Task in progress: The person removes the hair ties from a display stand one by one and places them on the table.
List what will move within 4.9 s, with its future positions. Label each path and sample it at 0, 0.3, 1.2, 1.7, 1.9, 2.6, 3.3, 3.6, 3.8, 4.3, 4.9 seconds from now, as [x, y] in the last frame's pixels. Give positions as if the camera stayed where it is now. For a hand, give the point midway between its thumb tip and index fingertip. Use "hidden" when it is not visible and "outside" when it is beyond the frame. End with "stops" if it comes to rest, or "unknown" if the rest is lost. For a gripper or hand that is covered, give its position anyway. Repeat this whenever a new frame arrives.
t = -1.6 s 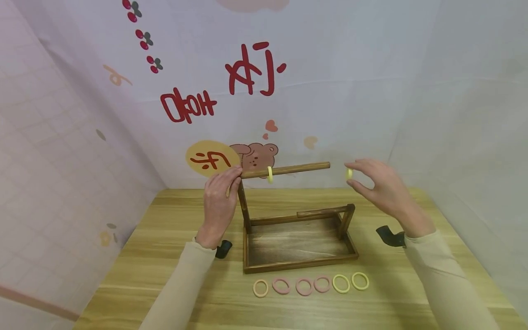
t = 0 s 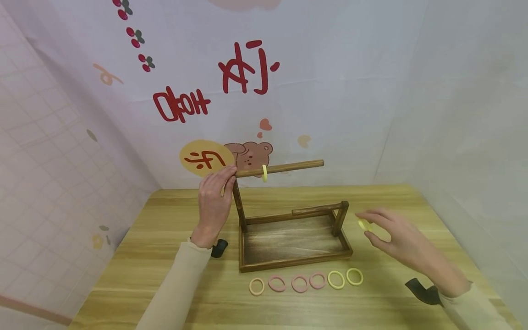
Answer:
yellow hair tie: [362, 225] [365, 238] [371, 257] [370, 264] [369, 267] [372, 273] stops
right hand: [365, 226] [367, 238] [370, 259] [368, 266] [369, 268] [369, 275] [366, 256] [359, 237] [352, 226] [325, 204] [292, 184]

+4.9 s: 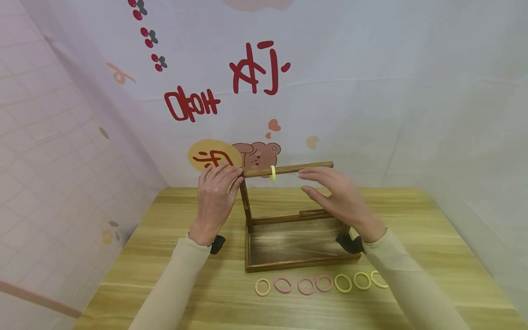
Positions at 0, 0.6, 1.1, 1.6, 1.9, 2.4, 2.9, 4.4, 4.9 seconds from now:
yellow hair tie: [273, 173] [273, 173] [273, 173] [273, 175] [274, 174] [276, 173] [280, 172] [289, 170] [293, 169]
right hand: [302, 185] [278, 178] [273, 176] [272, 176] [272, 175] [275, 175] [278, 174] [289, 171] [292, 170]

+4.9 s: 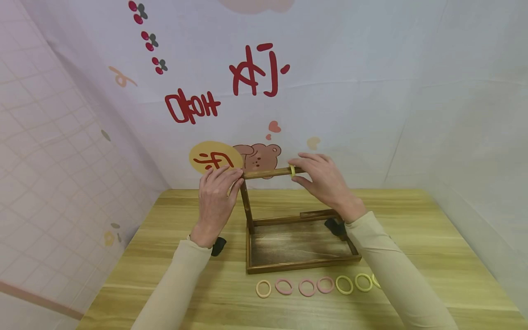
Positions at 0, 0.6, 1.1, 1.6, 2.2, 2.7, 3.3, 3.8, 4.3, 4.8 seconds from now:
yellow hair tie: [293, 171] [297, 170] [299, 169] [303, 168] [308, 168] [313, 168] [317, 167] [322, 167] [325, 166] [329, 166]
right hand: [292, 171] [295, 171] [298, 171] [302, 170] [307, 169] [313, 168] [317, 168] [321, 168] [326, 168] [329, 167]

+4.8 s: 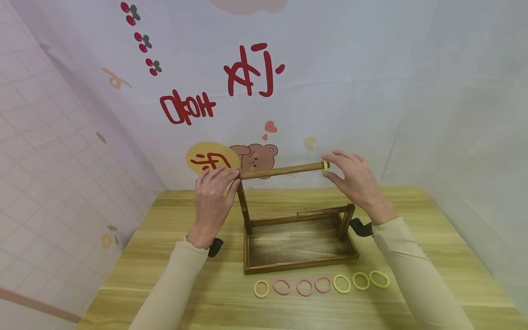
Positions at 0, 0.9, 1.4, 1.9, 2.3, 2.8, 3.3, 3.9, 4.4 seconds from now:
yellow hair tie: [325, 166] [338, 166] [346, 172] [353, 181] [360, 194] [365, 210] [373, 223] [383, 239] [391, 250]
right hand: [325, 167] [339, 167] [348, 174] [353, 182] [361, 194] [364, 210] [373, 225] [384, 241] [390, 253]

